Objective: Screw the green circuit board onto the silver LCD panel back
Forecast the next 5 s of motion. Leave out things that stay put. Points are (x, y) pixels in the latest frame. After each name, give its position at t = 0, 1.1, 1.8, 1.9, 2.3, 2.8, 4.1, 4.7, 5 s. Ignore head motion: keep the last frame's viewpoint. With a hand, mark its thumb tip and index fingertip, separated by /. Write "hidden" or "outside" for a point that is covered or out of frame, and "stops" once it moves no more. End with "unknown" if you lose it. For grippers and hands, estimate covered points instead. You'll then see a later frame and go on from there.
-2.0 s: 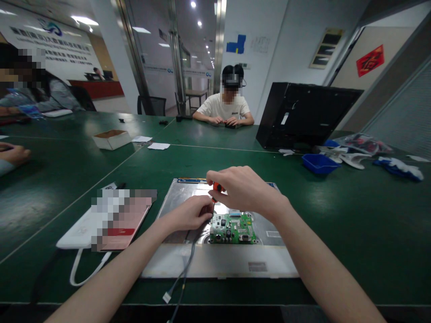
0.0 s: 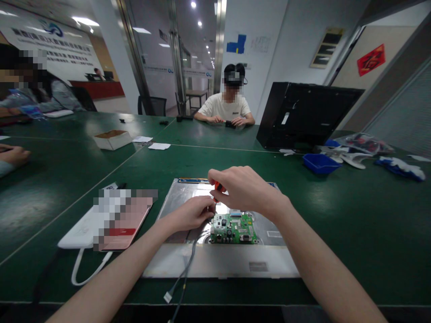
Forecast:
red and black screwdriver: (220, 190) (220, 189) (220, 190) (219, 189) (219, 190) (219, 191) (234, 177) stops
left hand: (211, 214)/(213, 215) (211, 214)/(214, 215) (210, 214)/(215, 215) (210, 215)/(214, 215) (209, 214)/(211, 215) (209, 214)/(213, 215) (205, 202)/(211, 199) (204, 205)/(206, 208) (206, 232)/(212, 236)
right hand: (215, 190)/(215, 186) (219, 190)/(216, 185) (218, 191)/(216, 185) (218, 192)/(215, 186) (216, 191)/(216, 185) (216, 192)/(216, 187) (233, 179)/(233, 172) (236, 177)/(237, 171) (234, 179)/(234, 173)

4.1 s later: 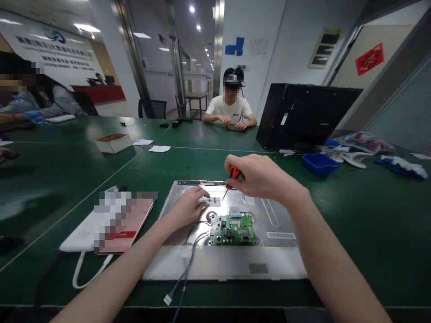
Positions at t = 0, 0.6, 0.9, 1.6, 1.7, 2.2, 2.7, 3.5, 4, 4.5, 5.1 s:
red and black screwdriver: (232, 179) (236, 176) (234, 179) (233, 182) (235, 182) (232, 187) (231, 188) (223, 207) (217, 215) (215, 217) (214, 218)
left hand: (204, 203)/(210, 201) (204, 206)/(206, 210) (206, 234)/(211, 238) (208, 239)/(214, 242) (208, 239)/(215, 242) (207, 238)/(214, 243) (209, 241)/(216, 246) (208, 243)/(213, 245) (207, 242)/(215, 243) (207, 243)/(215, 244) (206, 243)/(212, 246)
right hand: (231, 181)/(231, 174) (235, 178)/(235, 172) (232, 181)/(232, 174) (230, 185)/(230, 178) (232, 185)/(232, 177) (229, 189)/(229, 183) (228, 190)/(227, 185) (224, 212)/(216, 206) (217, 220)/(213, 217) (217, 219)/(215, 221) (212, 221)/(215, 220)

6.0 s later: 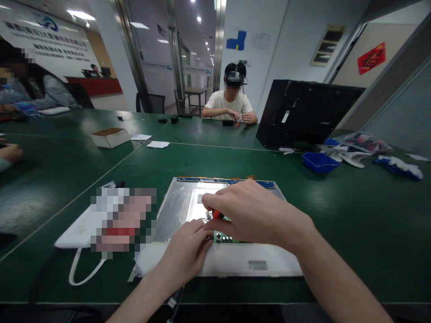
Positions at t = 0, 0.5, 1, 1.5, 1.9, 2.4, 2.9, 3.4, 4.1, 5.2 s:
right hand: (212, 221)/(215, 217) (215, 217)/(214, 213) (217, 219)/(213, 216) (219, 223)/(215, 219) (212, 220)/(214, 218) (214, 220)/(215, 220) (216, 220)/(214, 219) (220, 222)/(214, 218) (217, 215)/(216, 212) (219, 216)/(211, 209)

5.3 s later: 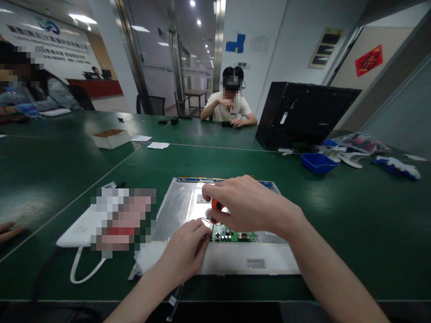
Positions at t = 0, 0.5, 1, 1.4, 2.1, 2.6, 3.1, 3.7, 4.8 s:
right hand: (214, 210)/(211, 206) (216, 213)/(215, 210) (215, 219)/(214, 215) (210, 216)/(214, 210) (215, 220)/(211, 212) stops

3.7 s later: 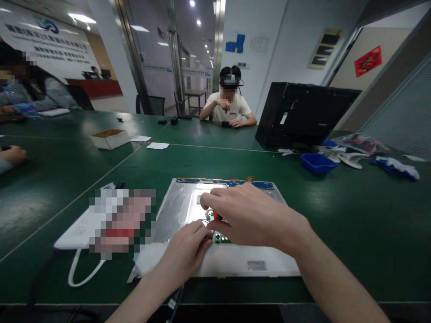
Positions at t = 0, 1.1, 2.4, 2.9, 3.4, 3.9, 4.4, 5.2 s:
right hand: (213, 221)/(211, 215) (215, 220)/(212, 217) (210, 219)/(205, 211) (212, 217)/(204, 211) (214, 224)/(208, 219) (215, 225)/(208, 219) (211, 219)/(214, 218) (215, 230)/(212, 225)

